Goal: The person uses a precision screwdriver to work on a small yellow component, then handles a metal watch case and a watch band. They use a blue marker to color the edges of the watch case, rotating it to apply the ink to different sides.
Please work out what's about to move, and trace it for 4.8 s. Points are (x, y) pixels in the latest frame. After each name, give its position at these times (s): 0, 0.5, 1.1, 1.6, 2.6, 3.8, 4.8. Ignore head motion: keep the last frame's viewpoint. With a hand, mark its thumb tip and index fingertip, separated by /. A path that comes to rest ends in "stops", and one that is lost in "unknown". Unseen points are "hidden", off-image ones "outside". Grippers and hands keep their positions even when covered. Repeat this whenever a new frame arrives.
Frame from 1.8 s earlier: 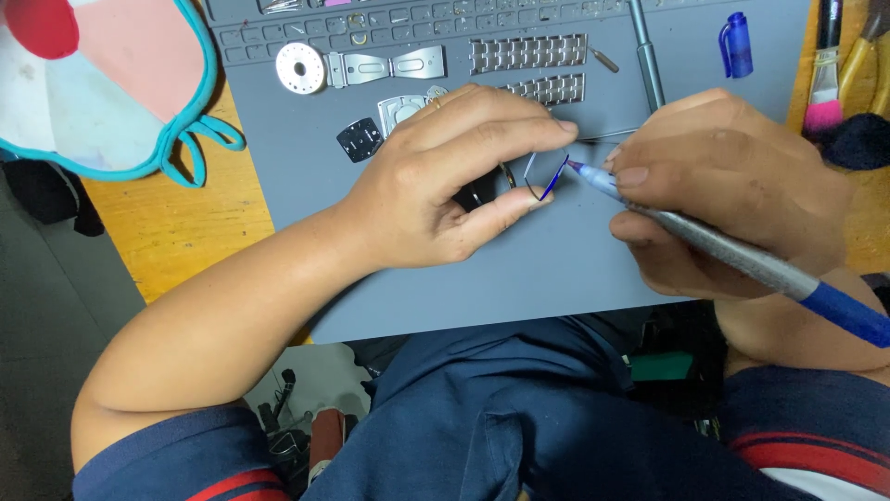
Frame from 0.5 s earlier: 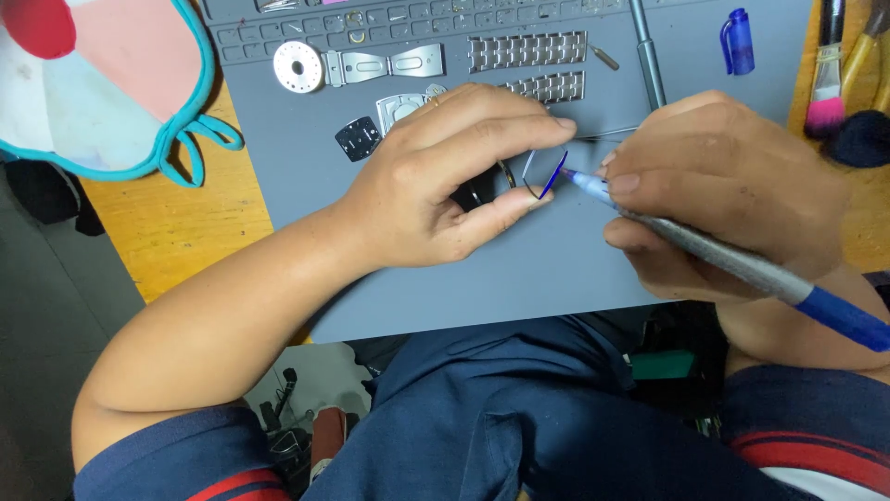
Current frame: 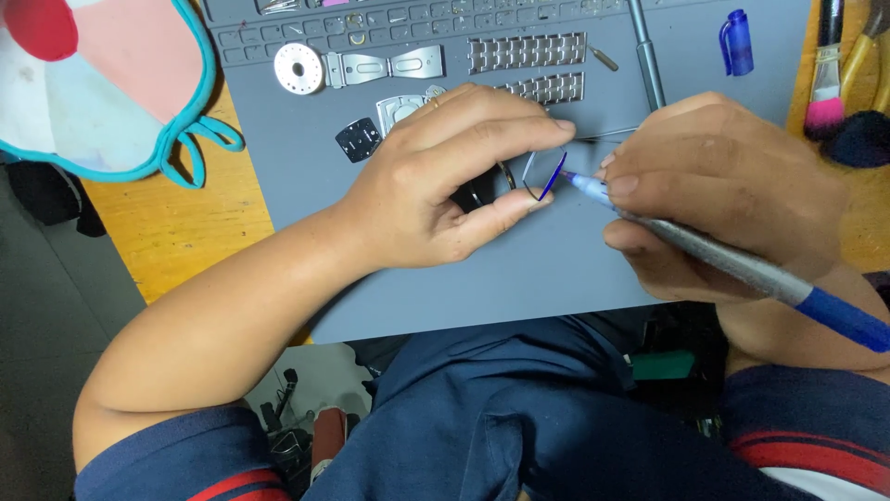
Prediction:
blue and silver marker: (733, 263) (740, 255) (733, 266) (723, 271) (693, 285) (690, 162) (731, 168)
clear watch crystal with blue-inked edges: (545, 171) (546, 174) (546, 174) (544, 171) (543, 169) hidden (595, 208)
left hand: (545, 191)/(563, 134) (543, 195)/(567, 137) (543, 195)/(566, 137) (544, 196)/(563, 134) (538, 195)/(559, 131) (553, 206)/(582, 195) (553, 243)/(561, 136)
right hand: (610, 231)/(612, 191) (622, 229)/(624, 180) (613, 239)/(612, 198) (606, 246)/(605, 208) (587, 261)/(591, 224) (605, 180)/(611, 112) (620, 197)/(675, 146)

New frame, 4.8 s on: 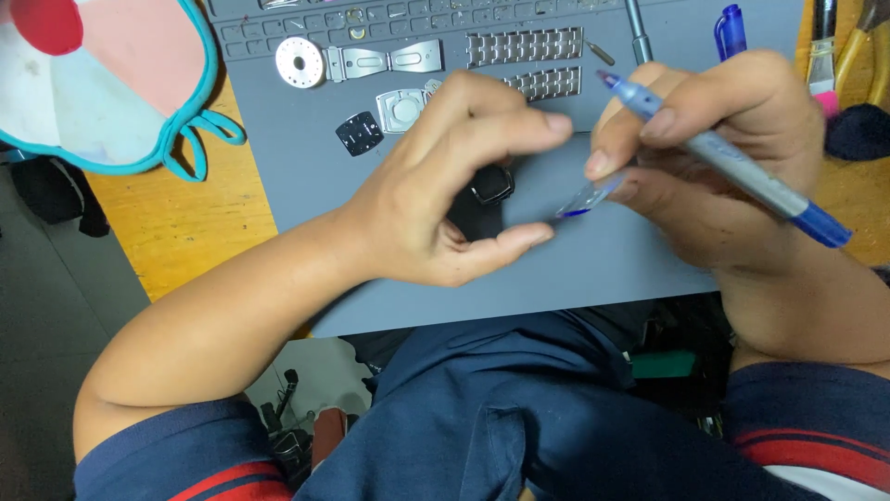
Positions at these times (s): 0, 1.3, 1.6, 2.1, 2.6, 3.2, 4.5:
blue and silver marker: (720, 154) (677, 189) (667, 203) (624, 226) (709, 250) stops
clear watch crystal with blue-inked edges: (588, 196) (554, 198) (553, 172) (533, 187) (528, 163) (530, 163) (530, 170)
left hand: (547, 231)/(554, 123) (512, 229)/(555, 181) (548, 242)/(551, 155) (534, 222)/(549, 176) (527, 195)/(530, 110) (529, 194)/(541, 118) (522, 199)/(544, 130)
right hand: (613, 185)/(666, 133) (583, 191)/(625, 169) (583, 186)/(616, 186) (570, 206)/(564, 205) (646, 230)/(672, 219) (596, 252)/(597, 210) (596, 252)/(596, 214)

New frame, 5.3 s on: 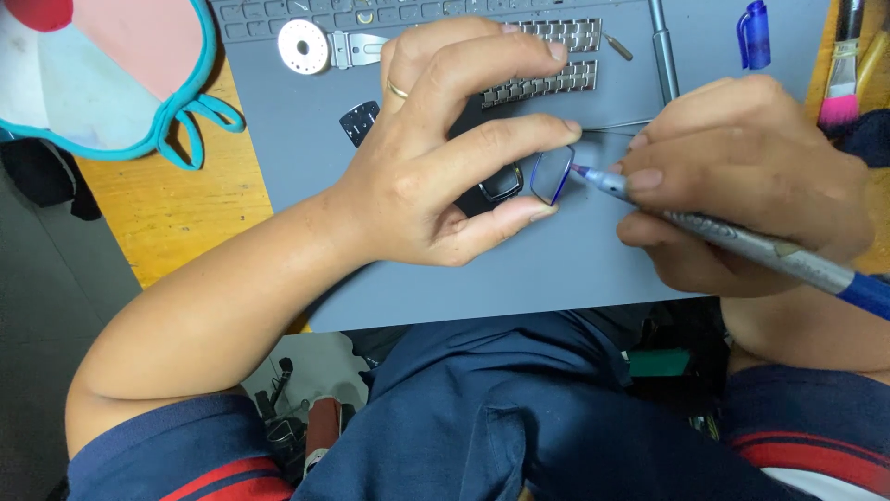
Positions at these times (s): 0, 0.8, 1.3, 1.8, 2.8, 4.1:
blue and silver marker: (751, 245) (744, 255) (725, 280) (733, 272) (730, 277) (750, 274)
right hand: (624, 223)/(635, 186) (619, 242)/(623, 196) (599, 265)/(604, 227) (614, 263)/(611, 217) (610, 267)/(612, 221) (640, 256)/(651, 211)

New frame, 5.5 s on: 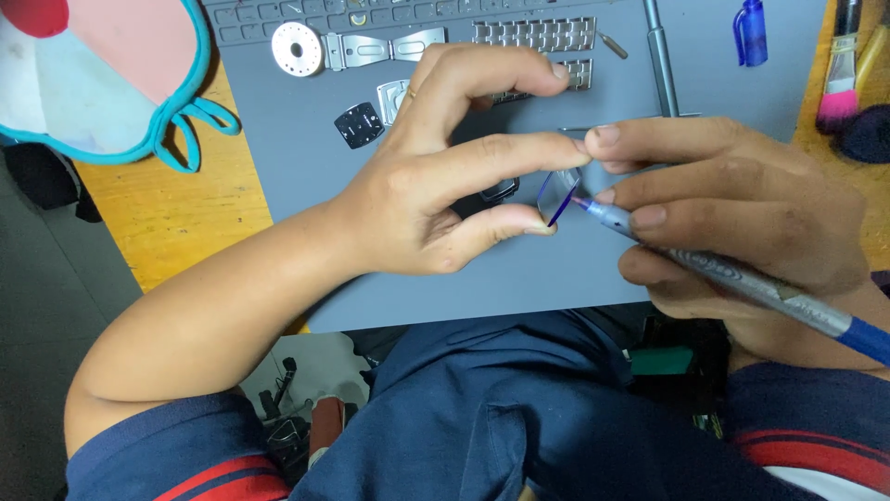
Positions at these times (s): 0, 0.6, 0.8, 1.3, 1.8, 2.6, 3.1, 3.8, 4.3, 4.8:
blue and silver marker: (751, 284) (751, 277) (750, 280) (751, 276) (750, 275) (750, 280) (748, 281) (767, 274) outside hidden
clear watch crystal with blue-inked edges: (558, 196) (558, 197) (559, 198) (558, 199) (559, 199) (558, 198) (556, 200) (559, 202) (488, 103) (444, 116)
left hand: (544, 222)/(583, 152) (542, 226)/(581, 156) (542, 226)/(581, 156) (541, 225)/(581, 162) (542, 223)/(581, 157) (540, 220)/(578, 158) (537, 222)/(576, 157) (539, 227)/(576, 161) (484, 150)/(502, 80) (447, 159)/(478, 90)
right hand: (629, 268)/(635, 223) (637, 263)/(638, 214) (632, 268)/(638, 219) (634, 266)/(644, 214) (634, 265)/(641, 209) (636, 274)/(635, 229) (631, 274)/(635, 227) (649, 259)/(652, 215) outside unknown

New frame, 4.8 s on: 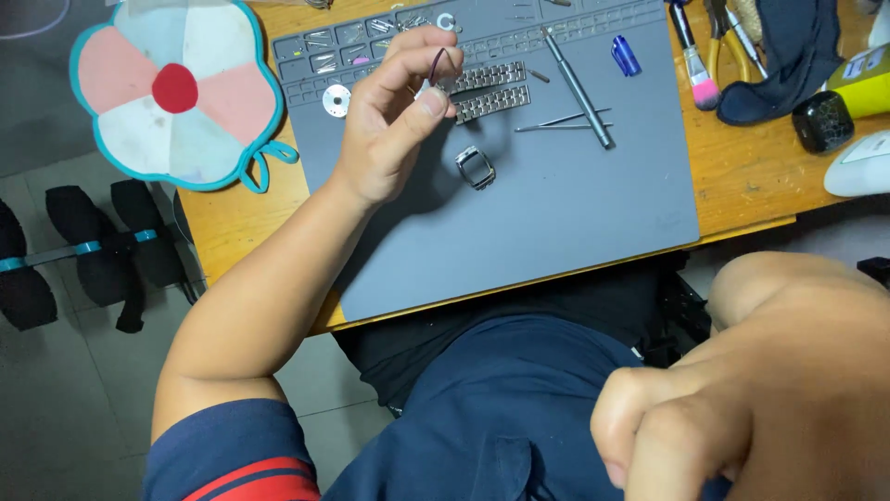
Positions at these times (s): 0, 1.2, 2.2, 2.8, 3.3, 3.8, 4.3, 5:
blue and silver marker: hidden outside (586, 110) (580, 114) (617, 105) (605, 197) (584, 220) (570, 222)
clear watch crystal with blue-inked edges: (437, 72) (478, 133) (520, 137) (513, 146) (508, 143) (522, 130) stops
left hand: (441, 96)/(456, 59) (450, 151)/(518, 115) (506, 171)/(530, 139) (504, 177)/(529, 146) (492, 164)/(526, 139) (518, 164)/(526, 115) stops

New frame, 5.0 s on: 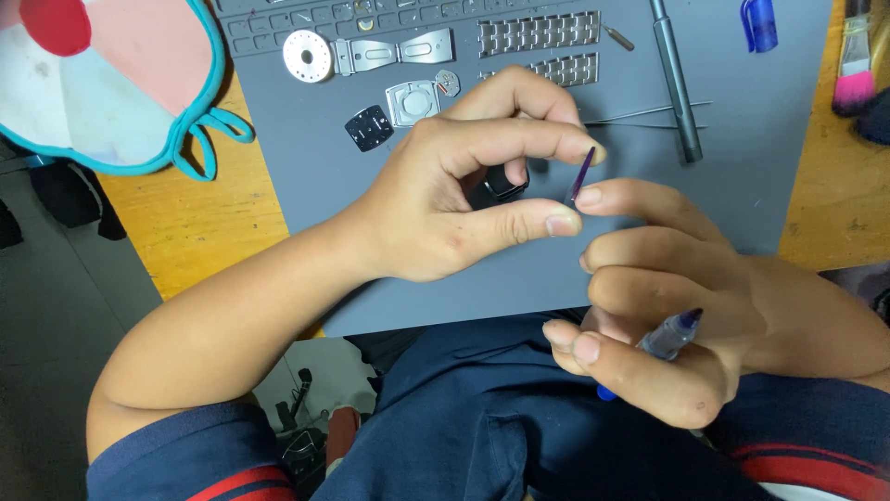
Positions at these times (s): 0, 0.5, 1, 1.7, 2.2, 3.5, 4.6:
blue and silver marker: (648, 355) (643, 350) (637, 346) (665, 341) (675, 330) (715, 284) (703, 288)
clear watch crystal with blue-inked edges: (581, 177) (578, 176) (577, 176) (583, 191) (585, 198) (584, 187) (559, 159)
left hand: (570, 224)/(593, 158) (569, 224)/(590, 157) (568, 225)/(590, 156) (570, 217)/(593, 139) (580, 212)/(581, 150) (555, 196)/(572, 140) (553, 186)/(554, 114)
right hand: (563, 316)/(591, 349) (562, 311)/(579, 336) (559, 313)/(575, 334) (571, 279)/(607, 349) (587, 248)/(598, 320) (593, 233)/(650, 285) (612, 260)/(664, 282)

